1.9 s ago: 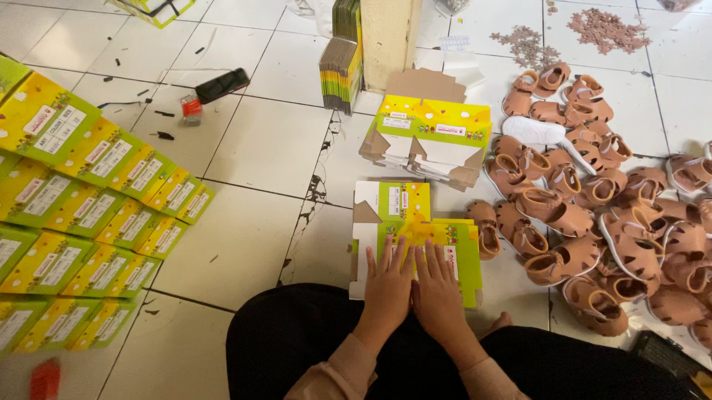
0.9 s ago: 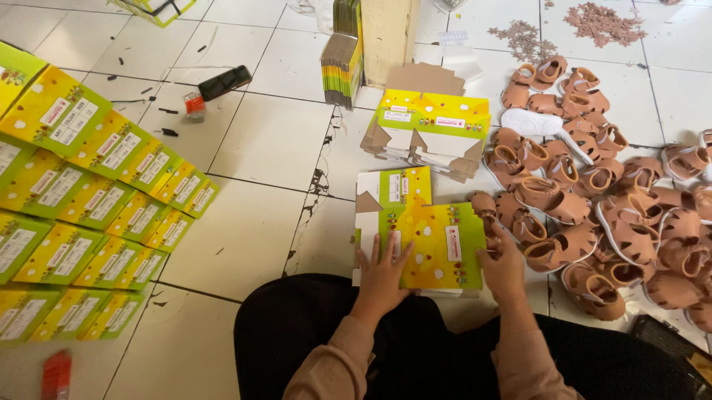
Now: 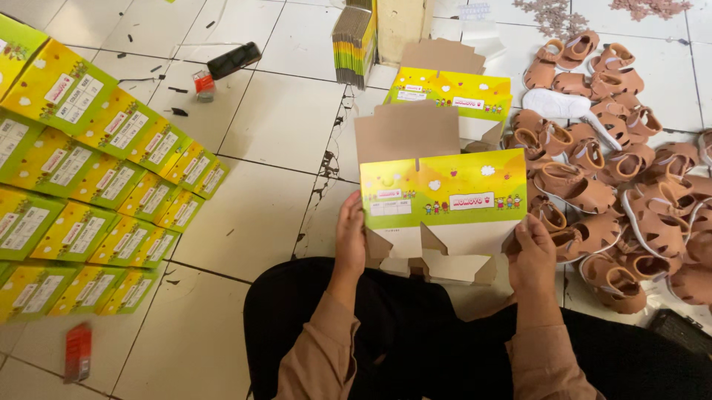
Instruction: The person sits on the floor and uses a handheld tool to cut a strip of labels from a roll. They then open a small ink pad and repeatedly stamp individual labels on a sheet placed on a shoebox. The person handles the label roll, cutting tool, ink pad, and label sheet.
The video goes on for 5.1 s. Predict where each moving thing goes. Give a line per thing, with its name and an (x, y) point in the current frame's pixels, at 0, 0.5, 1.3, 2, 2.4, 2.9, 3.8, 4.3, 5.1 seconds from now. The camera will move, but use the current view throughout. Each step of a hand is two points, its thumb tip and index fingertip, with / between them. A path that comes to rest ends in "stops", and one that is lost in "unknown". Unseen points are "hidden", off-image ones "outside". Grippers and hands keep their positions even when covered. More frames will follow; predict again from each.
flat yellow-green shoebox: (441, 194) (423, 200) (426, 222) (424, 223) (422, 218) (436, 227) stops
black plastic stamp kit case: (681, 336) (681, 336) (681, 336) (681, 336) (681, 336) (681, 336) (681, 380) (686, 333) (440, 265)
narrow yellow stamp holder: hidden hidden hidden hidden hidden (696, 375) (696, 375) (644, 323) (414, 262)
black loop-handled tweezers: hidden hidden hidden hidden hidden hidden outside outside (498, 277)
left hand: (362, 211)/(362, 193) (368, 220)/(352, 193) (376, 238)/(362, 208) (381, 228)/(372, 214) (388, 229)/(360, 198) (405, 245)/(397, 213) (425, 258)/(423, 229) (491, 273)/(496, 260) (402, 250)/(418, 252)
right hand: (522, 223)/(519, 211) (489, 225)/(486, 219) (483, 251)/(493, 241) (471, 248)/(489, 238) (460, 263)/(483, 237) (530, 290)/(563, 270) outside outside outside

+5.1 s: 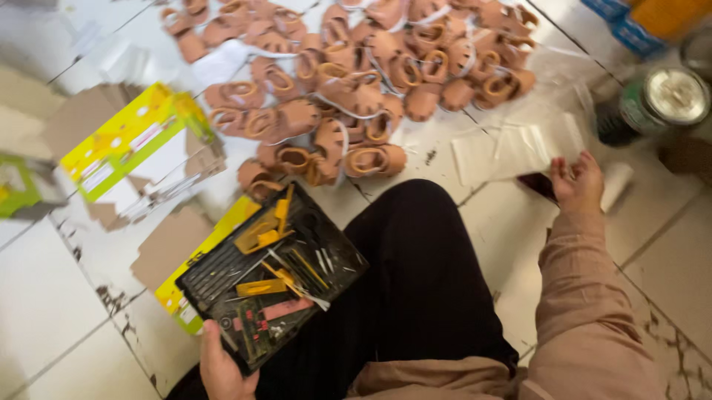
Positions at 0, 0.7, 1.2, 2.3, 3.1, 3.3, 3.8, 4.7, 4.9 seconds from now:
black plastic stamp kit case: (270, 276) (122, 321) (109, 332) (177, 276) (165, 286) (169, 280) (182, 275) (184, 256) (188, 252)
white label strip: (517, 152) (215, 215) (207, 253) (229, 276) (239, 263) (235, 269) stops
narrow yellow stamp holder: (261, 288) (132, 335) (124, 346) (182, 285) (166, 297) (171, 292) (183, 283) (182, 268) (185, 265)
wide yellow stamp holder with inked type: (305, 270) (127, 316) (100, 330) (177, 268) (165, 275) (173, 272) (186, 268) (188, 253) (192, 248)
black loop-handled tweezers: (315, 237) (132, 265) (106, 279) (177, 235) (165, 243) (175, 240) (190, 240) (191, 224) (195, 220)
left hand: (208, 320)/(232, 297) outside/(85, 376) outside/(78, 394) (139, 345)/(151, 319) (130, 356)/(140, 327) (132, 352)/(144, 324) (134, 332)/(147, 310) (150, 303)/(152, 292) (167, 305)/(148, 295)
right hand: (587, 145)/(586, 144) (266, 242)/(241, 215) (268, 263)/(254, 226) (269, 274)/(256, 238) (291, 252)/(272, 248) (272, 278)/(247, 265) (270, 272)/(249, 256) (274, 264)/(248, 250) (268, 288)/(240, 275)

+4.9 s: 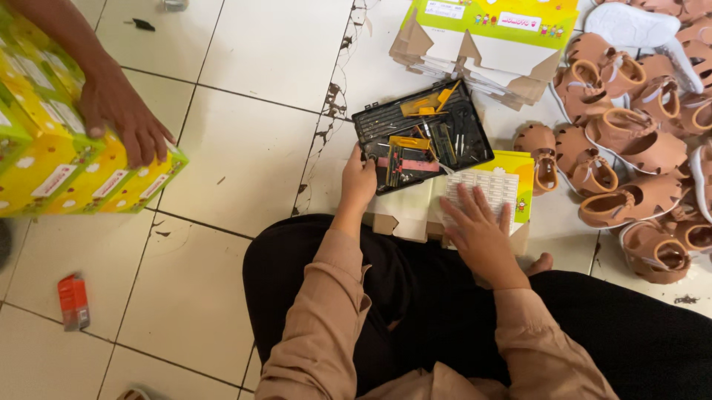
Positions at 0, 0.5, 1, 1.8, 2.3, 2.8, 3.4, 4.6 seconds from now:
white label strip: (454, 200) (461, 205) (459, 205) (447, 173) stops
narrow yellow stamp holder: (409, 142) (409, 143) (410, 146) (409, 145) (409, 145) (409, 145) (400, 141) (393, 132)
left hand: (372, 155)/(366, 131) (371, 156)/(363, 134) (373, 158)/(361, 140) (381, 153)/(383, 137) (376, 145)/(381, 131) (386, 142)/(391, 127) (399, 141)/(398, 138) (395, 140)/(395, 130)
right hand: (448, 231)/(444, 200) (467, 239)/(459, 209) (473, 223)/(464, 199) (467, 154)/(468, 152) (463, 120)/(462, 109) (453, 99)/(452, 94) (454, 119)/(465, 121) (421, 153)/(416, 141)

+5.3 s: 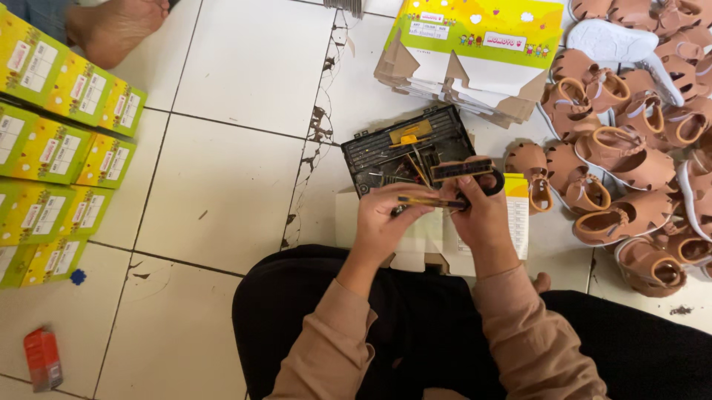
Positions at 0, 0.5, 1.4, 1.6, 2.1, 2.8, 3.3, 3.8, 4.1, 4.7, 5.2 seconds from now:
narrow yellow stamp holder: (428, 202) (434, 208) (403, 208) (404, 209) (403, 215) (405, 209) (407, 216) (417, 226) stops
wide yellow stamp holder with inked type: (462, 169) (439, 195) (406, 193) (405, 193) (407, 199) (405, 192) (410, 199) (422, 211) (419, 210) stops
black loop-handled tweezers: (481, 187) (476, 201) (526, 179) (545, 196) (506, 213) (486, 235) (517, 222) (525, 205) (549, 212) (527, 228) (525, 224)
left hand: (428, 206)/(431, 196) (433, 209)/(435, 198) (405, 207)/(403, 193) (405, 208)/(403, 192) (404, 211)/(406, 199) (404, 206)/(405, 198) (409, 210)/(409, 200) (413, 216)/(417, 210) stops
right hand: (461, 177)/(466, 168) (439, 207)/(445, 189) (492, 190)/(528, 161) (502, 215)/(544, 183) (464, 220)/(521, 184) (454, 218)/(498, 210) (475, 212)/(529, 202) (477, 218)/(528, 170) (494, 221)/(577, 185) (477, 224)/(555, 211) (476, 220)/(551, 206)

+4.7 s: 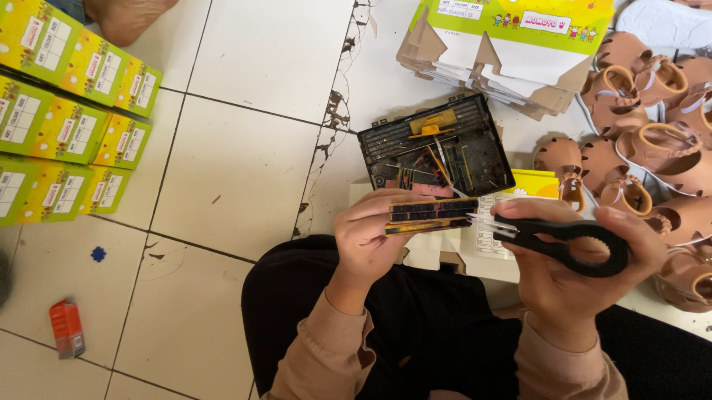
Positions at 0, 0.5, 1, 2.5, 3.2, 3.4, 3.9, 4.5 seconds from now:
black loop-handled tweezers: (560, 241) (558, 236) (560, 235) (571, 206) (544, 199) (542, 196) (541, 204) (548, 214)
right hand: (502, 230)/(594, 223) (500, 226)/(590, 217) (502, 225)/(586, 216) (523, 223)/(598, 165) (506, 213)/(576, 166) (506, 209)/(573, 161) (499, 215)/(576, 170) (499, 222)/(582, 184)

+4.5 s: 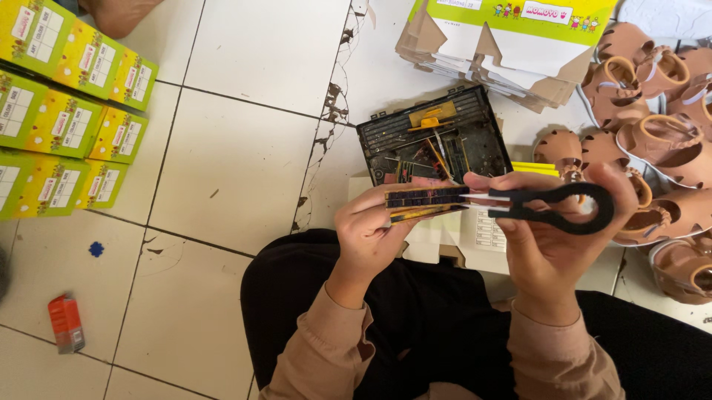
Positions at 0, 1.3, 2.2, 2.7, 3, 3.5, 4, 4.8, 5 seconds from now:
black loop-handled tweezers: (550, 206) (539, 195) (543, 213) (535, 214) (534, 219) (534, 218) (540, 218) (531, 222) (532, 219)
right hand: (500, 214)/(584, 175) (501, 207)/(574, 159) (494, 222)/(579, 172) (487, 223)/(566, 184) (488, 226)/(565, 191) (486, 226)/(568, 188) (491, 220)/(574, 192) (484, 222)/(565, 192) (486, 222)/(566, 187)

